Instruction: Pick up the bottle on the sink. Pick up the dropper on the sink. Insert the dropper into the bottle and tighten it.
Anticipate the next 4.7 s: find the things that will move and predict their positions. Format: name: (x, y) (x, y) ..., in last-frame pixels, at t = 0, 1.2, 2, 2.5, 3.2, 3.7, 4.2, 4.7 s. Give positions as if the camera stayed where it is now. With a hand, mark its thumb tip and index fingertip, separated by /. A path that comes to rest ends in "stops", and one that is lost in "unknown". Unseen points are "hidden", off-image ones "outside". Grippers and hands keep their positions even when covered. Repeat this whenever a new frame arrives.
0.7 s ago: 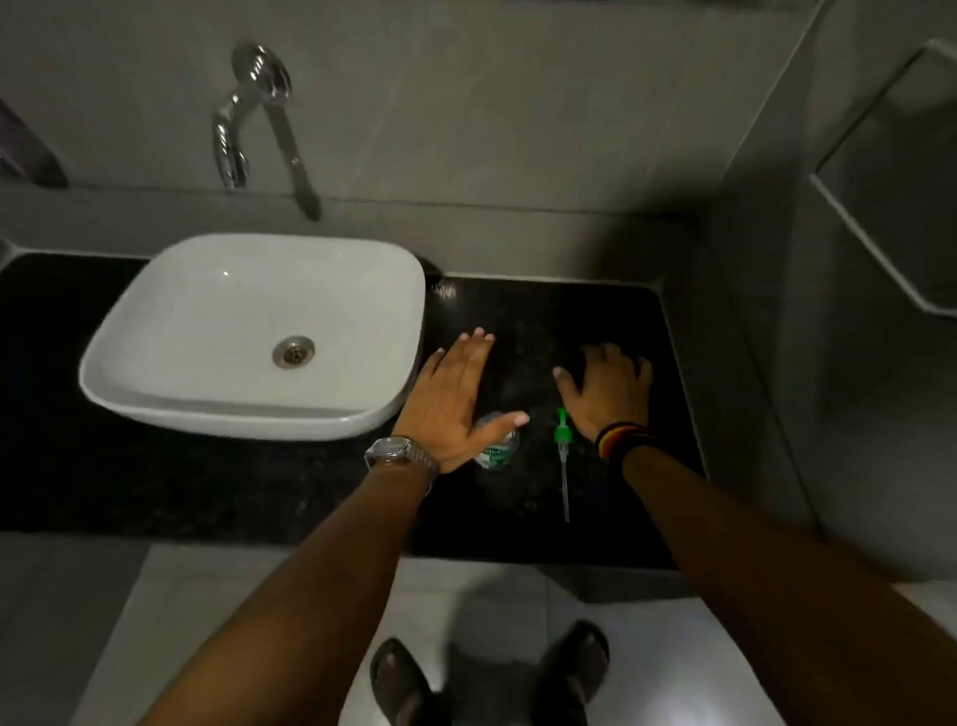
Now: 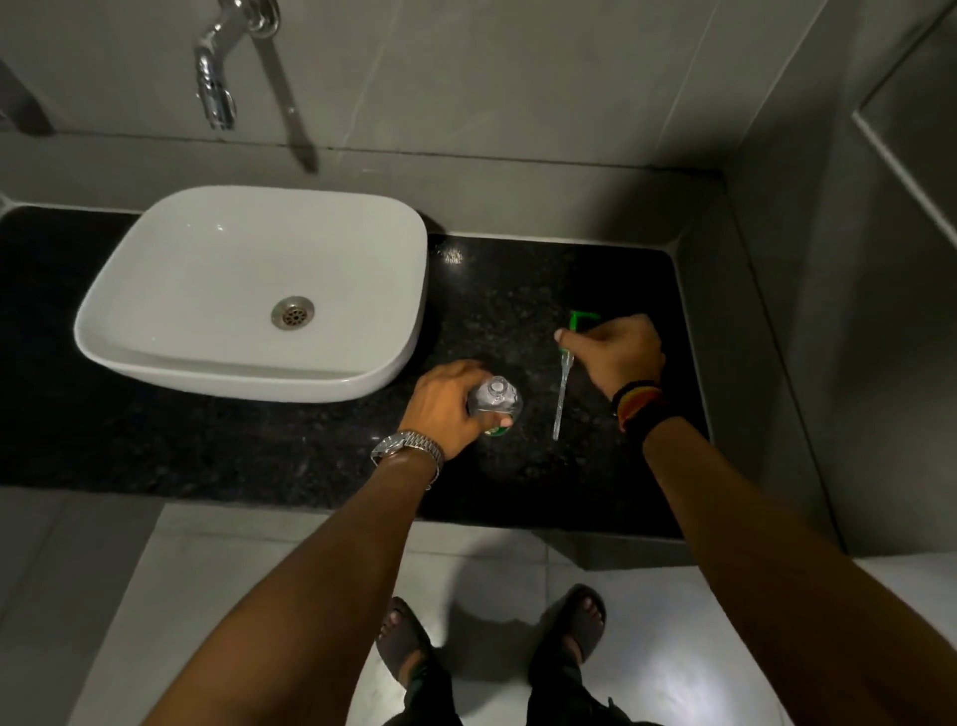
small clear bottle with green label: (495, 404) (506, 410) stops
green pump dropper with clear tube: (568, 352) (522, 379) (518, 381) (521, 379) (523, 384) (520, 375) (522, 385) (520, 388)
left hand: (506, 422)/(492, 383) (523, 420)/(509, 386) (524, 420)/(510, 379) (521, 420)/(505, 388) (521, 417)/(504, 388) (508, 405)/(500, 380) (531, 423)/(504, 382) (530, 424)/(503, 383)
right hand: (555, 330)/(578, 360) (504, 394)/(517, 375) (503, 394)/(531, 381) (506, 399)/(521, 371) (509, 404)/(527, 385) (502, 390)/(520, 375) (540, 366)/(545, 372) (523, 385)/(526, 401)

